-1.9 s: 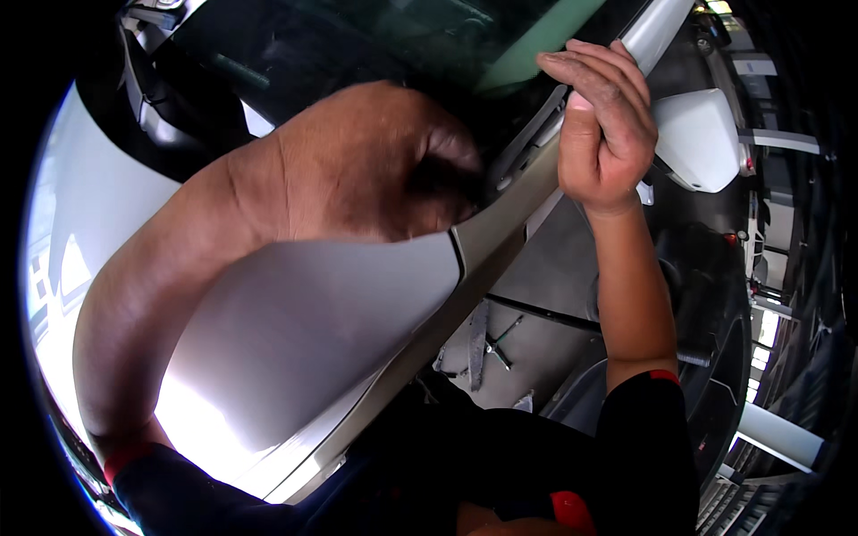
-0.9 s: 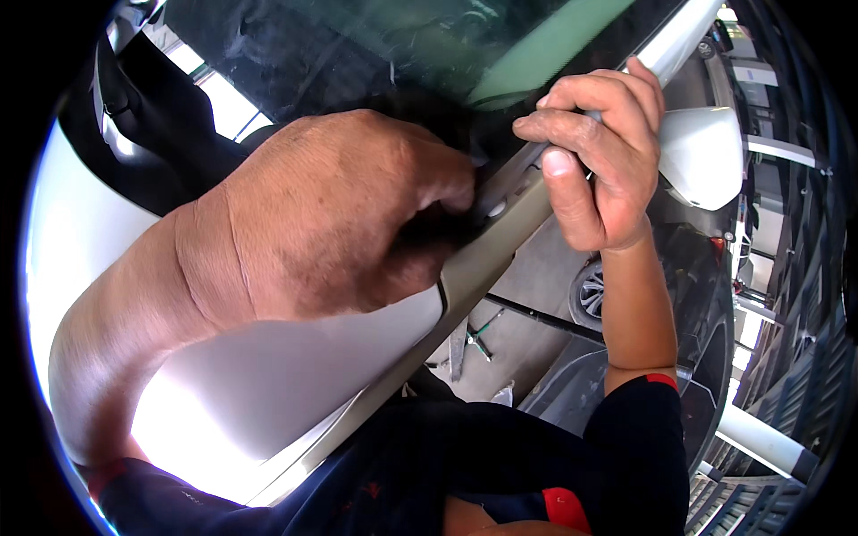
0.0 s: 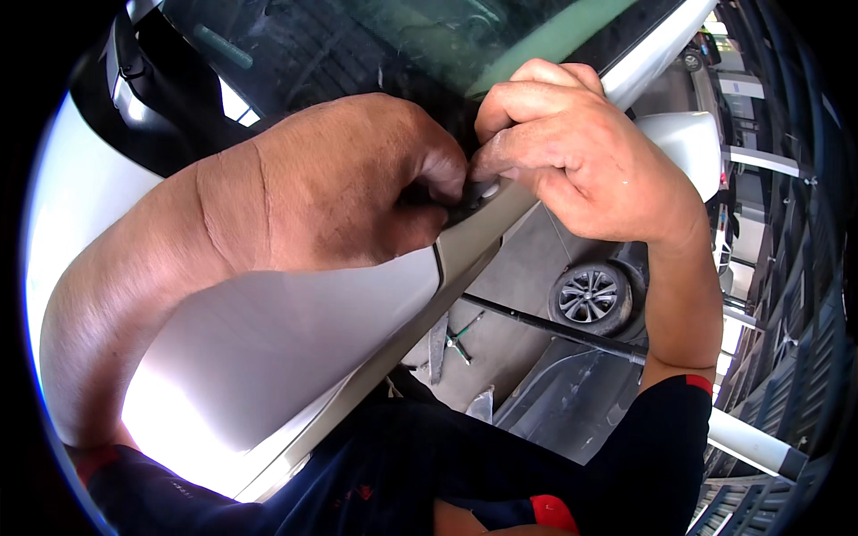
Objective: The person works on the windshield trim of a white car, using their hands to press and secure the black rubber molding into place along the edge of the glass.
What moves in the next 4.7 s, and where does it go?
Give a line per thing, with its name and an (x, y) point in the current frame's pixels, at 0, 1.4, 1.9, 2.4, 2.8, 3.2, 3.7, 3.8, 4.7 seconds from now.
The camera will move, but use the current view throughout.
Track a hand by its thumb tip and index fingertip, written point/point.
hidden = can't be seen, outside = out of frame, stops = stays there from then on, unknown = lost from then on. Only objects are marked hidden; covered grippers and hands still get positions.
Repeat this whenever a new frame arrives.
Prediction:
black rubber windshield molding: (469, 197) (513, 160) (515, 156) (526, 144) (527, 133) (529, 131) (527, 125) (528, 124) (536, 116)
left hand: (412, 219)/(434, 204) (429, 244)/(515, 138) (464, 212)/(538, 122) (496, 182)/(553, 129) (497, 148)/(505, 139) (510, 142)/(520, 137) (518, 143)/(521, 132) (518, 145)/(526, 135) (487, 152)/(511, 138)
right hand: (539, 170)/(499, 174) (583, 153)/(563, 123) (577, 135)/(568, 114) (587, 123)/(573, 110) (581, 126)/(570, 108) (578, 134)/(565, 110) (577, 124)/(563, 101) (577, 121)/(566, 96) (581, 123)/(562, 90)

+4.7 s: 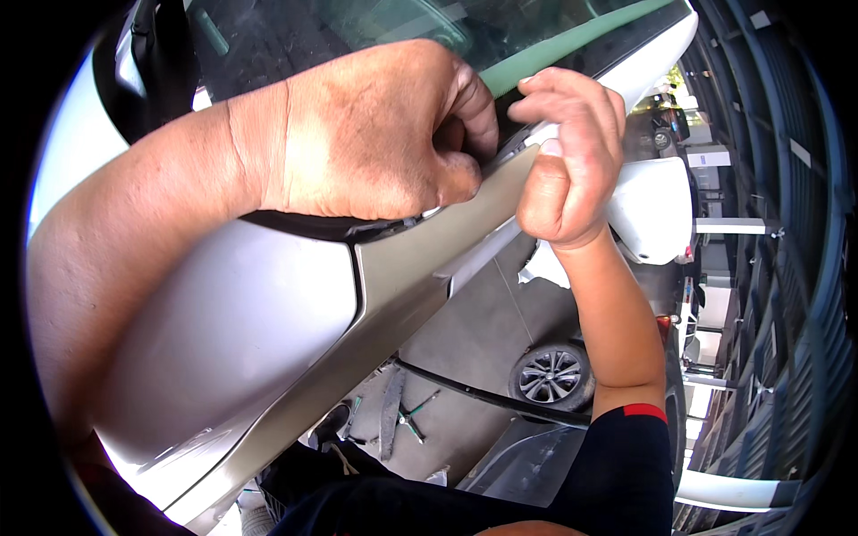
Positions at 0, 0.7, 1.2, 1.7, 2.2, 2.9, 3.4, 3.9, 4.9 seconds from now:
black rubber windshield molding: (496, 153) (494, 152) (491, 149) (494, 146) (492, 146) (482, 156) (483, 159) (484, 164) (480, 172)
left hand: (435, 174)/(464, 164) (426, 168)/(430, 154) (427, 163)/(432, 152) (437, 169)/(443, 148) (448, 172)/(462, 144) (428, 162)/(476, 141) (432, 165)/(478, 149) (434, 162)/(481, 158) (421, 163)/(472, 159)
right hand: (543, 152)/(523, 114) (540, 152)/(528, 119) (536, 132)/(526, 117) (536, 108)/(528, 101) (533, 113)/(521, 116) (517, 132)/(522, 122) (521, 132)/(516, 124) (523, 130)/(516, 123) (536, 150)/(513, 146)

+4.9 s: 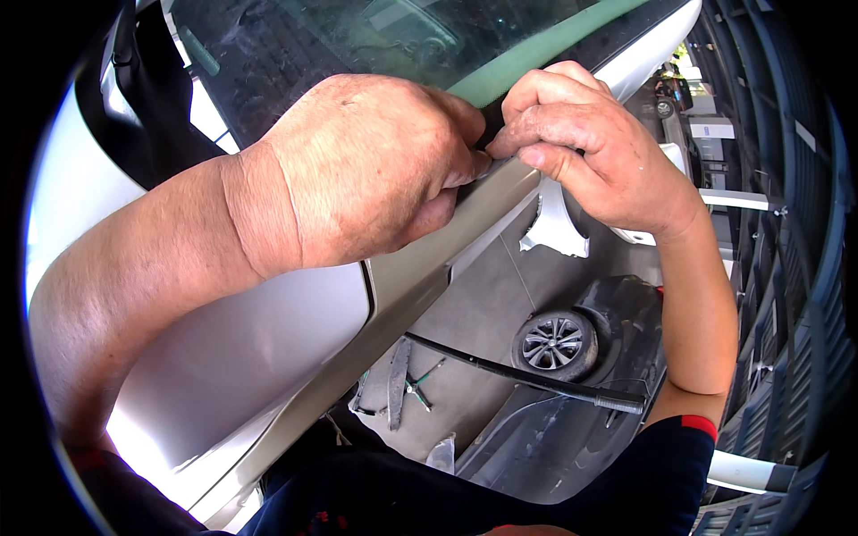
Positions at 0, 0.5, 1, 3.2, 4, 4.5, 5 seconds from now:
black rubber windshield molding: (480, 177) (483, 176) (475, 185) (487, 175) (494, 159) (496, 167) (489, 176)
left hand: (425, 171)/(473, 165) (422, 175)/(471, 167) (416, 187)/(454, 179) (411, 188)/(457, 187) (443, 162)/(463, 143) (457, 163)/(488, 152) (446, 175)/(472, 167)
right hand: (534, 155)/(512, 150) (535, 166)/(522, 144) (522, 174)/(515, 158) (527, 169)/(514, 154) (540, 158)/(526, 132) (534, 162)/(532, 139) (539, 179)/(526, 146)

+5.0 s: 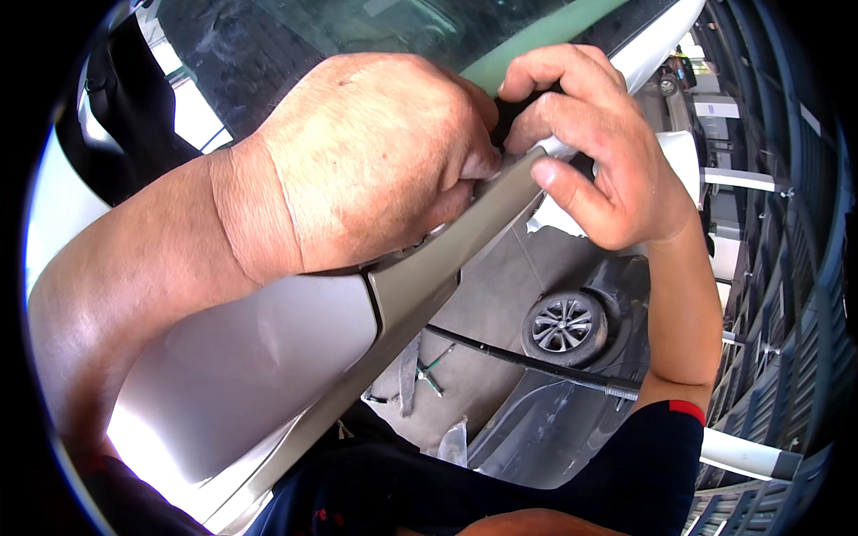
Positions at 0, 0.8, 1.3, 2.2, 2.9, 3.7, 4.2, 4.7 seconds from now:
left hand: (444, 175)/(474, 165) (453, 200)/(459, 202) (457, 196)/(462, 198) (407, 206)/(413, 204) (417, 198)/(443, 203) (448, 199)/(477, 194) (450, 192)/(487, 181) (445, 190)/(464, 174)
right hand: (549, 177)/(534, 139) (525, 199)/(518, 152) (531, 198)/(519, 159) unknown

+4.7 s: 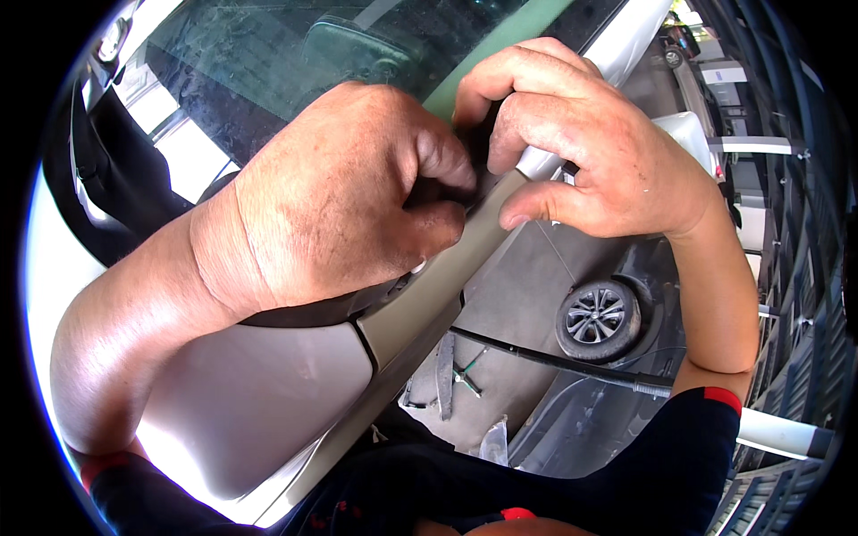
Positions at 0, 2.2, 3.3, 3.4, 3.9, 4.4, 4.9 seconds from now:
black rubber windshield molding: (472, 196) hidden (413, 205) (396, 200) (404, 185) (436, 183) (457, 213)
left hand: (431, 224)/(448, 204) (411, 172)/(401, 176) (415, 214)/(403, 191) (393, 203)/(383, 181) (363, 207)/(367, 180) (394, 204)/(394, 184) (418, 232)/(417, 215)

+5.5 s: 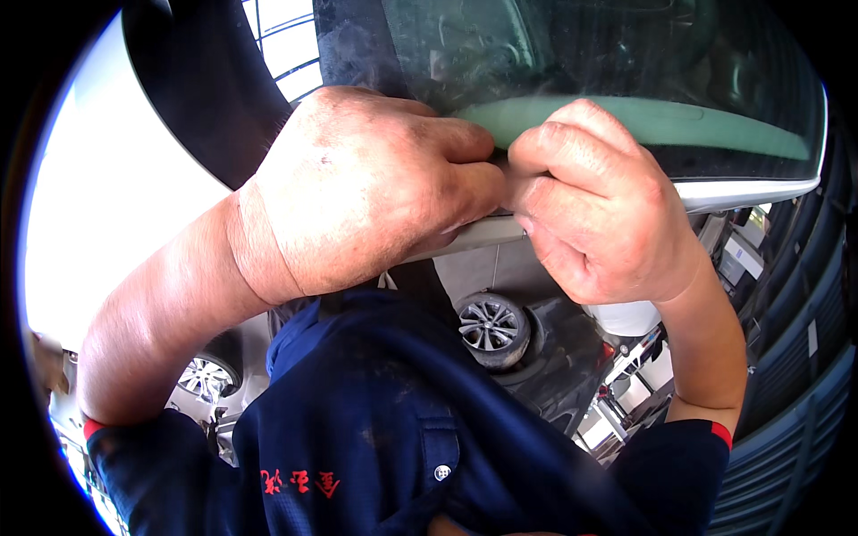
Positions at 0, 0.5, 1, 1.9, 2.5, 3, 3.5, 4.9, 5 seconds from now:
black rubber windshield molding: (499, 205) (485, 184) (465, 169) (449, 163) (468, 161) (474, 160) (466, 164) (426, 164) (430, 165)
left hand: (448, 203)/(444, 195) (440, 181)/(448, 165) (416, 163)/(429, 146) (420, 151)/(445, 140) (413, 176)/(436, 156) (407, 182)/(429, 169) (396, 200)/(430, 178) (387, 160)/(428, 154) (387, 158)/(431, 154)
right hand: (544, 213)/(524, 196) (539, 189)/(518, 171) (538, 176)/(513, 157) (536, 193)/(501, 161) (523, 188)/(494, 161) (526, 193)/(501, 159) (523, 202)/(507, 172) (505, 222)/(477, 166) (500, 218)/(473, 161)

